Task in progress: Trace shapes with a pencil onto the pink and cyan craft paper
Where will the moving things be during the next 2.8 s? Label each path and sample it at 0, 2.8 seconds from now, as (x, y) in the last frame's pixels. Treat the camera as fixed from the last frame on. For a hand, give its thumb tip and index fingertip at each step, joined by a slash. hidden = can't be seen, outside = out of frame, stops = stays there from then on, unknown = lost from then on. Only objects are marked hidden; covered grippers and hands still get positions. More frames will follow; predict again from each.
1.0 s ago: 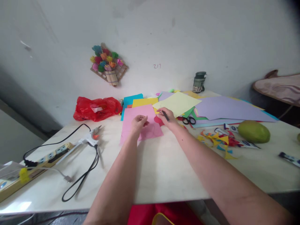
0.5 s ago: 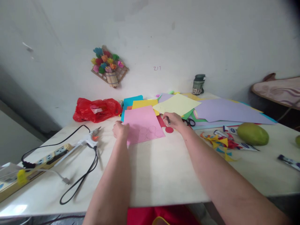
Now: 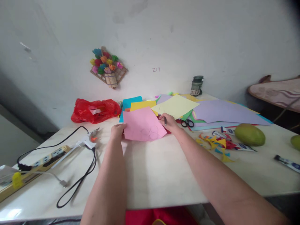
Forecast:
black pencil: (165, 121) (157, 131)
pink paper sheet: (143, 125) (176, 110)
stack of red, orange and yellow paper: (141, 106) (139, 120)
right hand: (161, 121)/(160, 120) (153, 126)/(154, 125)

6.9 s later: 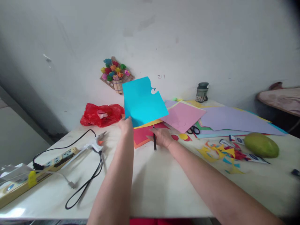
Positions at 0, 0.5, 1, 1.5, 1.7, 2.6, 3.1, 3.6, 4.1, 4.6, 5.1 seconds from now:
black pencil: (155, 141) (164, 130) (180, 121) (172, 125) (172, 125) (167, 129) (155, 140) (155, 130) (152, 127) stops
red paper circle: (175, 137) (175, 137) (175, 137) hidden hidden (144, 131) (139, 138) (137, 139) (137, 141) stops
stack of red, orange and yellow paper: (144, 134) (128, 123) stops
right hand: (149, 136)/(152, 133) (159, 123)/(158, 125) (175, 115)/(172, 118) (168, 120)/(166, 121) (168, 120)/(166, 121) (161, 121)/(158, 121) (148, 137)/(146, 132) (148, 128)/(149, 126) (142, 130)/(141, 131) (140, 133)/(141, 133) (140, 133)/(140, 133)

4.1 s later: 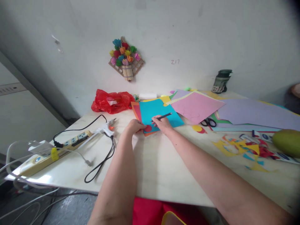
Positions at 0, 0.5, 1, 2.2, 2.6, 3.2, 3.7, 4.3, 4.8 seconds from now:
black pencil: (164, 116) (163, 117) (163, 117) (160, 118) (160, 118) (159, 113) (158, 115) stops
left hand: (147, 127)/(143, 129) (148, 127)/(145, 128) (148, 128)/(145, 129) (149, 128)/(146, 125) (150, 129)/(148, 126) stops
right hand: (153, 118)/(152, 120) (151, 121)/(151, 121) (151, 121)/(151, 121) (150, 123)/(150, 123) (150, 124)/(150, 122) (152, 122)/(153, 124) (150, 126)/(151, 127) stops

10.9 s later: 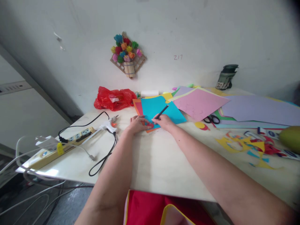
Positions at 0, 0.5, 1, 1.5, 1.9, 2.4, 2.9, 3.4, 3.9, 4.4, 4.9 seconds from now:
black pencil: (161, 112) (161, 112) (161, 111) (163, 111) (160, 113) (156, 113) stops
left hand: (151, 128)/(149, 124) (151, 127)/(149, 124) (152, 128)/(149, 124) (151, 128)/(149, 124) (151, 127)/(146, 120) (150, 127)/(144, 119) (149, 127)/(143, 120) (149, 128)/(143, 121) (149, 128)/(143, 121) (149, 127)/(143, 121) (149, 128)/(143, 123)
right hand: (152, 120)/(153, 121) (153, 119)/(154, 121) (153, 120)/(154, 121) (153, 119)/(154, 120) (150, 119)/(151, 119) (147, 120)/(148, 120) stops

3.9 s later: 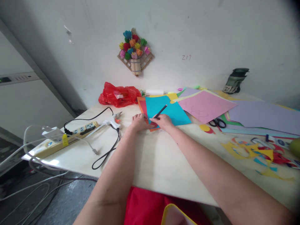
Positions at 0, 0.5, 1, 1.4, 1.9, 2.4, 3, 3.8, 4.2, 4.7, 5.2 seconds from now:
left hand: (152, 126)/(146, 119) (152, 126)/(146, 119) (153, 126)/(147, 121) (154, 127)/(148, 125) (154, 126)/(149, 125) stops

